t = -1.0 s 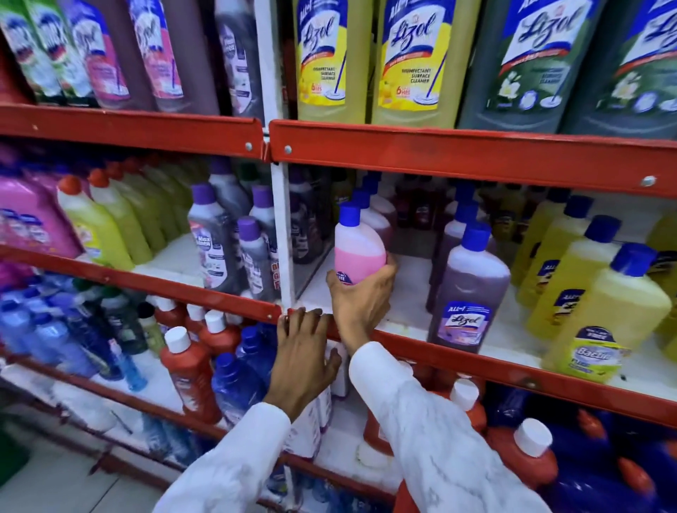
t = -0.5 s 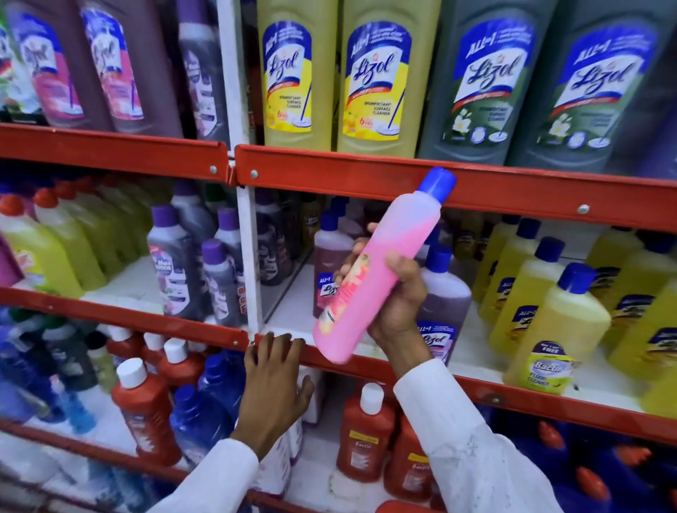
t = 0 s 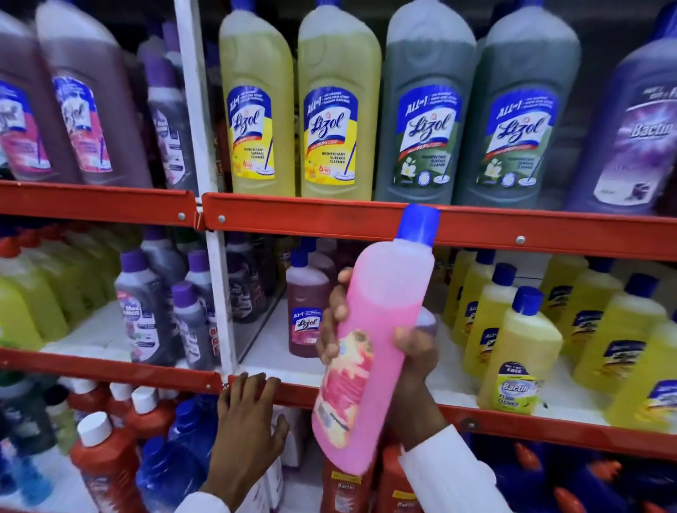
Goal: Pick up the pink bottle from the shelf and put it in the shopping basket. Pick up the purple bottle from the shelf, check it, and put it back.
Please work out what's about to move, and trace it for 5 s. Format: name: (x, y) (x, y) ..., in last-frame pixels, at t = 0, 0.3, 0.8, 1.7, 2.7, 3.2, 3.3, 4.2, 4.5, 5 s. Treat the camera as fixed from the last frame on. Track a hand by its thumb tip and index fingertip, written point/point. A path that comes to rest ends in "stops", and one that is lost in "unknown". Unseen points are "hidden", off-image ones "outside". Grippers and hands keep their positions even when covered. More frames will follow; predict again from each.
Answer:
pink bottle with blue cap: (372, 344) (371, 333) (451, 448) outside outside stops
purple Lizol bottle: (426, 322) (426, 322) (426, 322) (426, 322) (410, 333) (467, 344) (475, 355) (406, 330) (402, 334) (401, 336)
left hand: (284, 422)/(278, 393) (287, 421)/(279, 390) outside/(410, 458) outside (361, 429)/(352, 392) (357, 430)/(353, 400) (357, 428)/(354, 401) (359, 422)/(358, 391) (358, 426)/(358, 397) (409, 424)/(403, 390)
right hand: (374, 309)/(318, 282) (334, 345)/(381, 280) (428, 472)/(470, 402) outside (367, 353)/(423, 334) (458, 366)/(421, 310) (486, 370)/(427, 312) (372, 336)/(423, 318) (368, 344)/(420, 322) (467, 366)/(511, 353)

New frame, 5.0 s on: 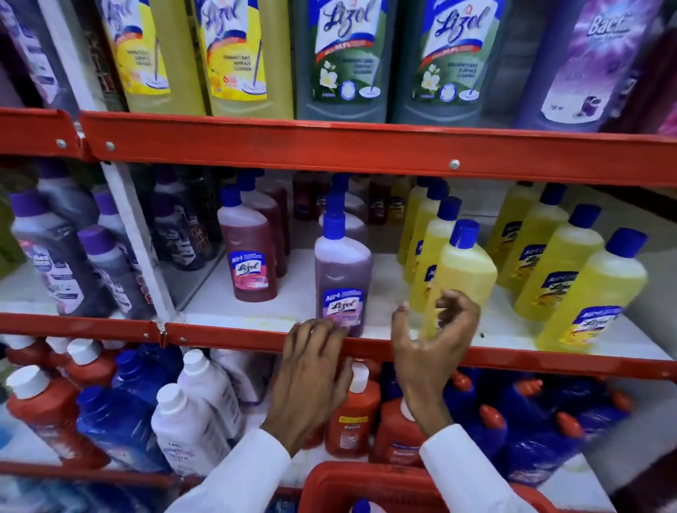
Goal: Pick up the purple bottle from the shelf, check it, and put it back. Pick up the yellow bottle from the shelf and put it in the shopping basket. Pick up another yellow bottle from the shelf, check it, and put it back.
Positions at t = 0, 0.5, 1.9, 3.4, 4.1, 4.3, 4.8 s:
yellow Bactin floor cleaner bottle: (460, 280) (468, 284) (516, 442) outside hidden hidden hidden
yellow Lizol bottle: (593, 296) (593, 296) (593, 296) (593, 296) outside outside (661, 296)
left hand: (349, 362)/(344, 331) (409, 371)/(407, 345) outside/(486, 462) (523, 388)/(512, 352) (505, 379)/(497, 350) stops
right hand: (404, 304)/(446, 289) (436, 290)/(488, 268) (489, 445)/(519, 405) (579, 360)/(633, 340) outside/(640, 280) outside/(657, 261) (616, 296)/(664, 290)

